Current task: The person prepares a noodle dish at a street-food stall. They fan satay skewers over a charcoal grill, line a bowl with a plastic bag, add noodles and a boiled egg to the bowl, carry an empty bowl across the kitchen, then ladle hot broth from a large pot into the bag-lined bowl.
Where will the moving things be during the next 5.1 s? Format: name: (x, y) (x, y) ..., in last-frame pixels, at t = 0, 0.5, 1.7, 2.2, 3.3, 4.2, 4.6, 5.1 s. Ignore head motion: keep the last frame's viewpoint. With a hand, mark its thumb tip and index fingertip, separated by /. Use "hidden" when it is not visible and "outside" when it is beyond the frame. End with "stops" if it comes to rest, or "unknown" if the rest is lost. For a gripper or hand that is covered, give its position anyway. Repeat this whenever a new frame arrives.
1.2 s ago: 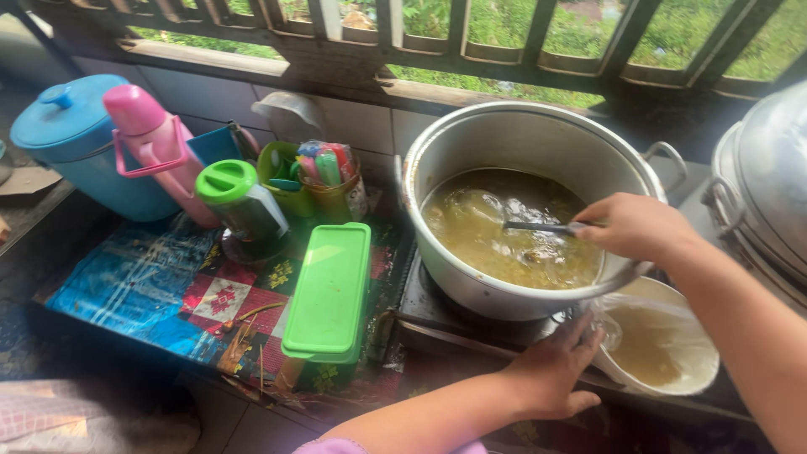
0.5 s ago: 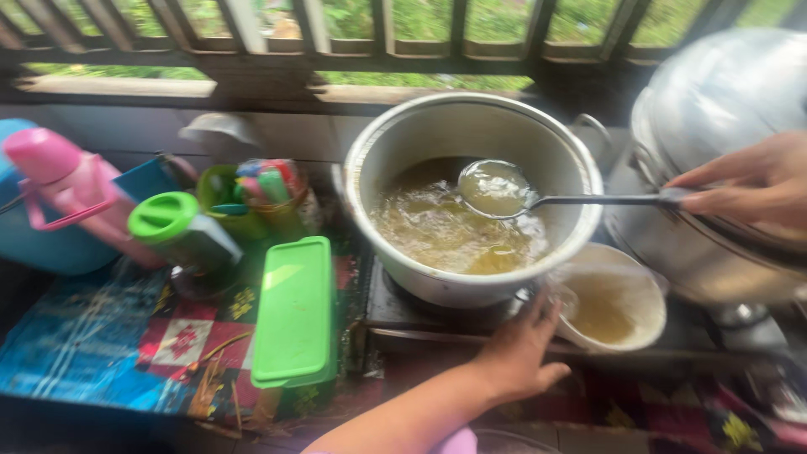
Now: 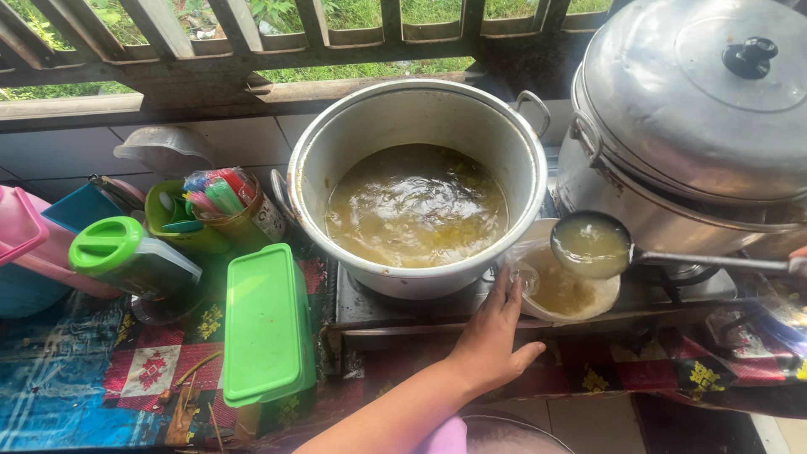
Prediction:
black long-handled ladle: (648, 256) (608, 144) (439, 190) (424, 158) (498, 178) (457, 178) (435, 178) (419, 195)
right hand: (750, 296)/(733, 283) (700, 225)/(692, 199) (523, 183)/(517, 167) (482, 176)/(476, 155) (626, 177)/(620, 164) unknown

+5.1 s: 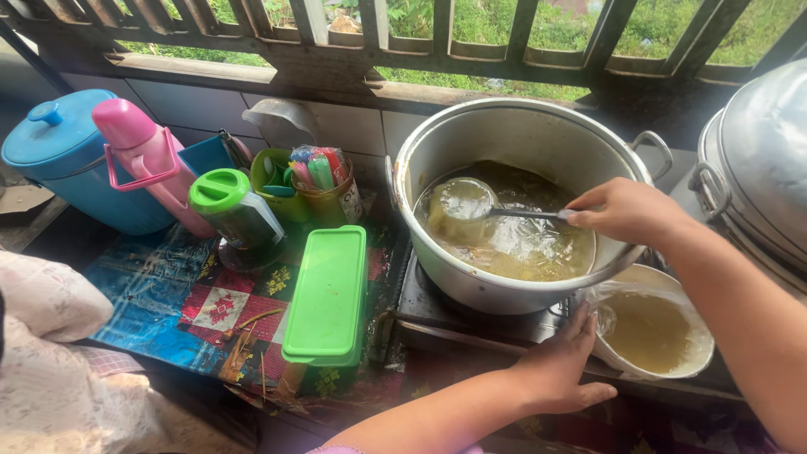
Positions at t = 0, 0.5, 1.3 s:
black long-handled ladle: (507, 212) (587, 199) (761, 318)
right hand: (572, 223)/(571, 210) (735, 225)/(730, 211) outside

